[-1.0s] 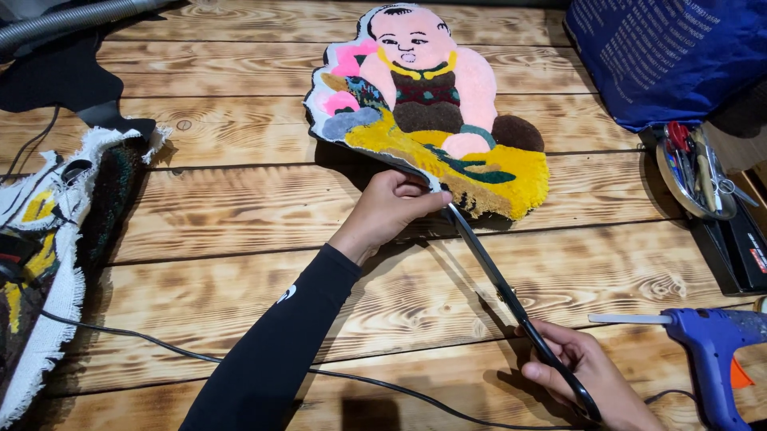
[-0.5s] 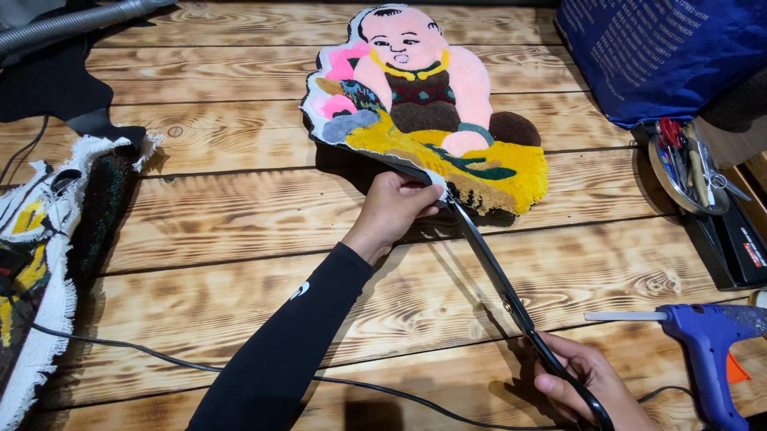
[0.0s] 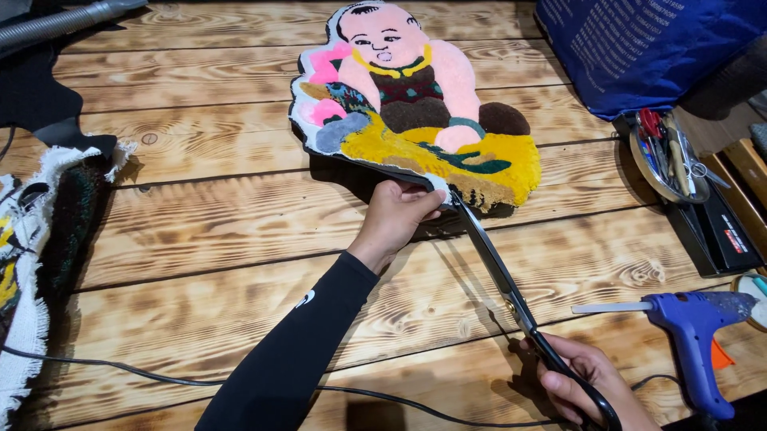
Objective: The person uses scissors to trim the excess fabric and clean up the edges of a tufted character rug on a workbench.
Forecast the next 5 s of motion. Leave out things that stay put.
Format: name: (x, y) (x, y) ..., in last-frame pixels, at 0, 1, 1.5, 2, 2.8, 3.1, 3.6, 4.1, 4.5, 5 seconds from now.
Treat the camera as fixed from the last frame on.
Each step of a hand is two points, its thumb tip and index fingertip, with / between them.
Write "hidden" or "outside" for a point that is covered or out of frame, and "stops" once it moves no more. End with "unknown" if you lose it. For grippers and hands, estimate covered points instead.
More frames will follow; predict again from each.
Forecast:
tufted rug of a baby on a yellow duck: (418, 113) (417, 112) (418, 113) (420, 112) (422, 112) (423, 112) (431, 110) stops
left hand: (442, 194)/(444, 187) (445, 197)/(446, 190) (446, 203)/(447, 198) (452, 211)/(454, 206) (459, 216)/(461, 212) (461, 214)/(461, 211) (466, 209)/(464, 200) (479, 218)/(477, 213) stops
right hand: (543, 380)/(526, 350) (530, 367)/(524, 338) (531, 370)/(530, 345) (535, 376)/(527, 349) (519, 375)/(513, 357) (525, 379)/(511, 354) (533, 381)/(520, 367) (536, 373)/(523, 361) (527, 365)/(518, 360) (526, 363)/(512, 362)

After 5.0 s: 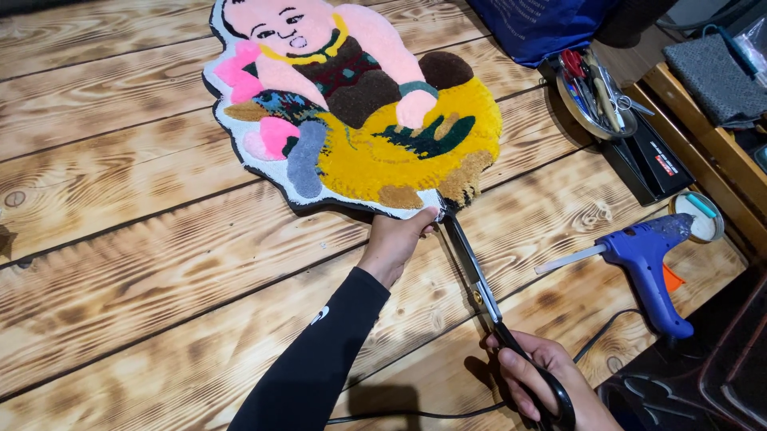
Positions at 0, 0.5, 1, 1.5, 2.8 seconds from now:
large black-handled scissors: (485, 297) (483, 300) (529, 293) (484, 226) (452, 221)
tufted rug of a baby on a yellow duck: (363, 99) (365, 100) (355, 101) (327, 107) (321, 105)
left hand: (434, 209)/(429, 201) (435, 209)/(430, 201) (407, 210)/(406, 197) (325, 223)/(331, 213) (324, 219)/(329, 217)
right hand: (499, 355)/(485, 353) (490, 355)/(480, 361) (554, 362)/(545, 326) (528, 269)/(507, 246) (499, 245)/(491, 246)

